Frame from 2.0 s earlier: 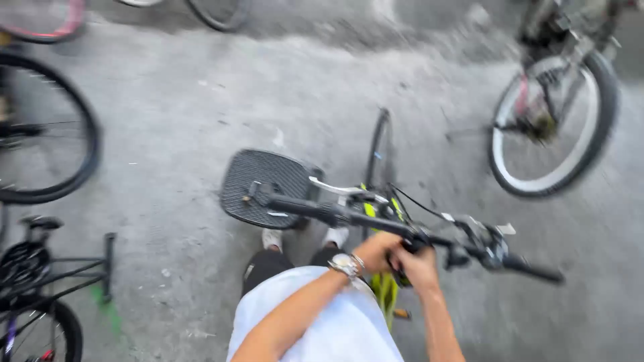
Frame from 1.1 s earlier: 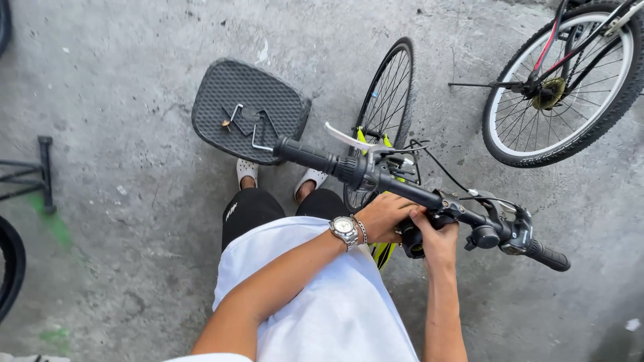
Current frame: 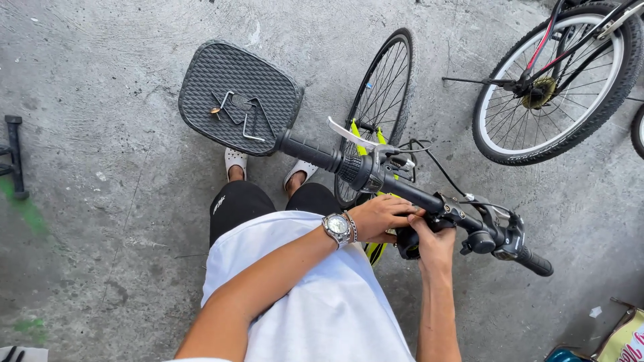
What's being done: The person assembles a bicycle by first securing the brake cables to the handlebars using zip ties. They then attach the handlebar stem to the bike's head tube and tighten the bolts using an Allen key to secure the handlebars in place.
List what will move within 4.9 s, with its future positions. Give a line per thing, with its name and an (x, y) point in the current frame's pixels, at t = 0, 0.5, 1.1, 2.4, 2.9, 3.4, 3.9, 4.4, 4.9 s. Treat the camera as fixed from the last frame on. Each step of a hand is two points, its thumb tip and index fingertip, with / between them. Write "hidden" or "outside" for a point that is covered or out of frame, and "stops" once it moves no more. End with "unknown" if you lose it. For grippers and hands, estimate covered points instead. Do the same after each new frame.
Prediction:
neon yellow bicycle: (375, 246) (376, 247) (377, 244) (383, 217) (387, 206) stops
black Allen key: (224, 109) (224, 109) (224, 109) (224, 109) (224, 109) (224, 109) (224, 109) (241, 111) (223, 78)
left hand: (400, 241)/(415, 222) (399, 241)/(413, 222) (404, 244)/(413, 223) (335, 208)/(338, 189) (229, 126)/(226, 129) (231, 109)/(228, 112) (227, 101)/(221, 107) (248, 117)/(243, 111) (207, 95)/(207, 93)
right hand: (405, 214)/(412, 213) (409, 214)/(414, 213) (407, 216)/(414, 216) (410, 233)/(407, 211) unknown

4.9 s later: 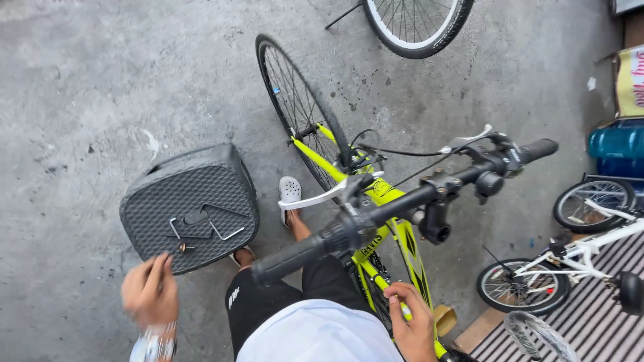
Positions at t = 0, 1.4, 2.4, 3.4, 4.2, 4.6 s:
black handlebar with stem: (435, 191) (438, 185) (446, 182) stops
neon yellow bicycle: (387, 201) (365, 171) stops
black Allen key: (167, 261) (523, 116) (528, 125) (563, 120) (601, 108) (567, 111)
left hand: (167, 257)/(166, 256) (445, 172)/(431, 180) (451, 171)/(432, 184) (447, 164)/(424, 177) (447, 163)/(434, 166) (452, 160)/(440, 170)
right hand: (395, 296)/(387, 295) (433, 129)/(429, 140) (440, 142)/(475, 137) (439, 132)/(467, 134) (459, 138)/(433, 128) (451, 131)/(440, 132)

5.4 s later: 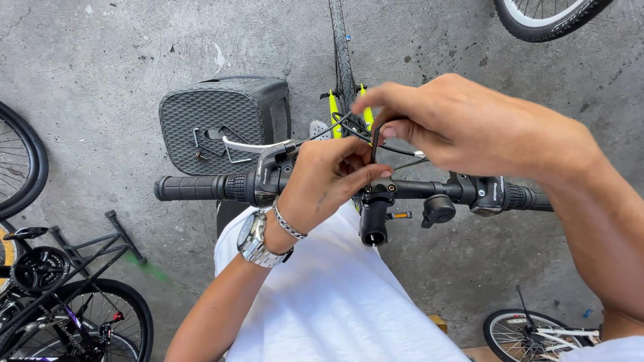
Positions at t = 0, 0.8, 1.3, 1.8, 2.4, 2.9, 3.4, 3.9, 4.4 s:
neon yellow bicycle: (354, 151) (354, 152) (357, 152) (357, 152) (362, 150) (364, 147) (365, 146) (362, 146) (368, 155)
black Allen key: (374, 144) (372, 146) (373, 144) (377, 151) (403, 149) (404, 153) (399, 156) (408, 147) (400, 144)
left hand: (389, 173)/(364, 170) (391, 167)/(357, 165) (378, 169)/(378, 167) (397, 174)/(362, 167) (373, 184)/(367, 186) (379, 180)/(372, 176) (359, 159)/(371, 170) (413, 166)/(387, 170) (415, 169)/(380, 169)
right hand: (387, 131)/(360, 115) (382, 123)/(366, 121) (402, 105)/(356, 102) (390, 137)/(375, 137) (424, 117)/(414, 133) (416, 129)/(414, 138) (406, 135)/(397, 136) (404, 127)/(395, 128) (414, 129)/(388, 131)

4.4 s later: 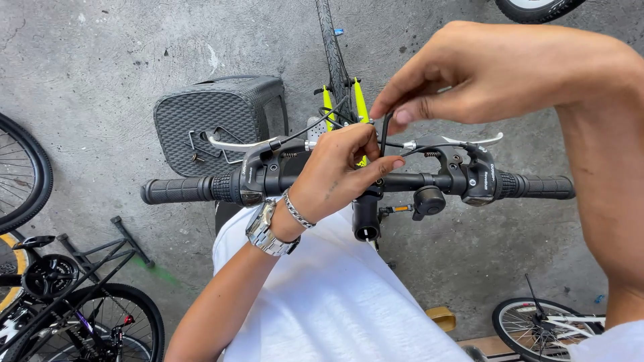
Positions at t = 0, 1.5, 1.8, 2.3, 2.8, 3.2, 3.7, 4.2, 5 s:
black Allen key: (384, 136) (381, 146) (387, 140) (377, 146) (377, 135) (388, 145) (382, 142) (427, 107) (390, 128)
left hand: (402, 161)/(367, 162) (409, 162)/(378, 161) (383, 170)/(389, 172) (388, 168)/(365, 168) (410, 164)/(363, 166) (376, 185)/(373, 181) (377, 186)/(377, 183) (383, 177)/(374, 181) (344, 138)/(335, 155)
right hand: (397, 120)/(373, 124) (362, 125)/(397, 145) (373, 88)/(405, 137) (371, 117)/(419, 126) (373, 139)/(407, 78) (372, 144)/(392, 125) (386, 124)/(374, 132) (440, 85)/(427, 94) (391, 118)/(394, 126)

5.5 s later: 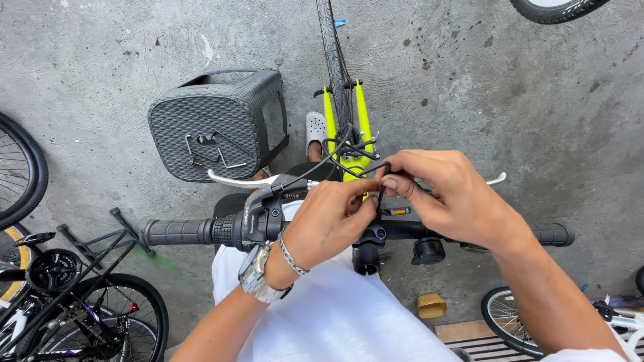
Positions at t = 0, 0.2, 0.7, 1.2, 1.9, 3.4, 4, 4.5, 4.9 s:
neon yellow bicycle: (357, 178) (355, 175) (353, 172) (357, 170) (358, 182) (354, 192) (353, 186) (353, 179) (352, 176)
black Allen key: (383, 186) (386, 180) (377, 167) (380, 171) (387, 172) (372, 170) (360, 179) stops
left hand: (366, 202)/(388, 197) (387, 200)/(381, 211) (384, 192)/(358, 199) (388, 195)/(370, 200) (396, 199)/(374, 201) (317, 173)/(323, 185) (354, 204)/(353, 203) stops
right hand: (388, 178)/(384, 184) (398, 172)/(377, 181) (371, 181)/(382, 184) (381, 179)/(379, 172) (380, 173)/(373, 175) (367, 173)/(361, 170) (353, 181)/(351, 187) (356, 179)/(359, 187) (350, 190)/(357, 186)

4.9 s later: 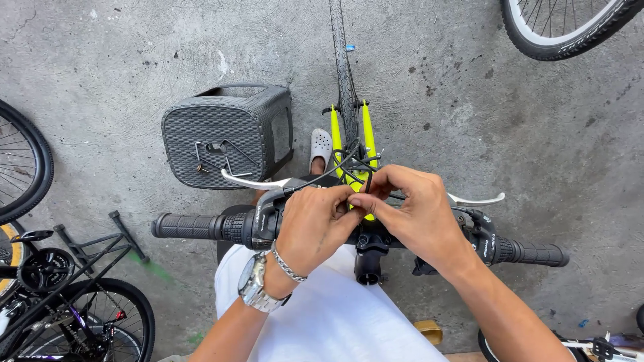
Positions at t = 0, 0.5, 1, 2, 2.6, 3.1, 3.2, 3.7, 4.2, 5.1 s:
black Allen key: (367, 184) (366, 184) (368, 182) (511, 146) (579, 200) (579, 222) (591, 252) (258, 260) (248, 146) hidden
gray plastic stool: (223, 139) (223, 139) (223, 139) (223, 139) (223, 139) (223, 139) (223, 139) (223, 139) (218, 139) (229, 124)
left hand: (362, 209)/(356, 211) (362, 214)/(357, 214) (361, 210)/(359, 211) (281, 210)/(297, 199) (138, 211)/(154, 208) (95, 210)/(84, 193) (55, 206)/(43, 186) (180, 172)/(189, 163) (214, 126)/(224, 125) (206, 131)/(225, 117)
right hand: (357, 196)/(363, 193) (357, 201)/(366, 187) (364, 189)/(355, 183) (503, 158)/(494, 148) (577, 201)/(571, 189) (572, 228)/(572, 213) (569, 263)/(567, 252) (249, 284)/(245, 279) (246, 148)/(250, 143) (208, 140)/(219, 137)

